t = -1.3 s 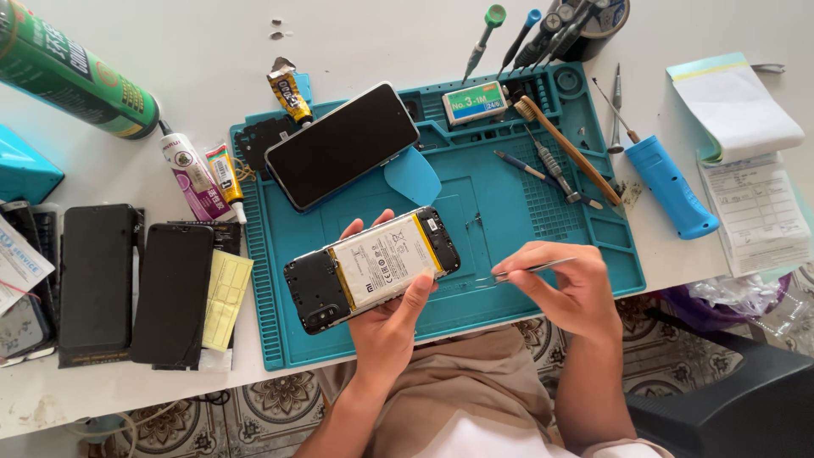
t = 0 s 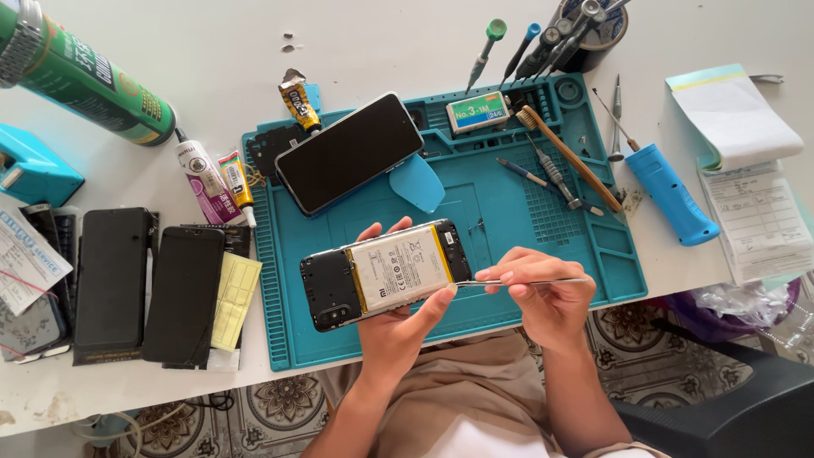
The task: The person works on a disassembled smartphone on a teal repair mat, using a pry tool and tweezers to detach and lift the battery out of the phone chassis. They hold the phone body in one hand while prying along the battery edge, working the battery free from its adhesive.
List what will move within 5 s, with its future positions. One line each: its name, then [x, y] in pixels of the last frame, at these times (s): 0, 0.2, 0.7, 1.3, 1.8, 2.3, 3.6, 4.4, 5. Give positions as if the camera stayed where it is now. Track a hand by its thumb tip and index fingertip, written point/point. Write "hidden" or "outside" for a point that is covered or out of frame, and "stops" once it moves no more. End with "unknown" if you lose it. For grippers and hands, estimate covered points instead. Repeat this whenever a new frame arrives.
left hand: [447, 292]/[382, 229] [448, 292]/[386, 228] [454, 291]/[385, 227] [424, 277]/[383, 229] stops
right hand: [511, 288]/[504, 277] [509, 293]/[506, 284] [509, 291]/[505, 283] [526, 275]/[517, 270] [517, 272]/[510, 269] [516, 274]/[511, 269] [517, 274]/[513, 273] [519, 281]/[512, 275] [520, 284]/[513, 276]

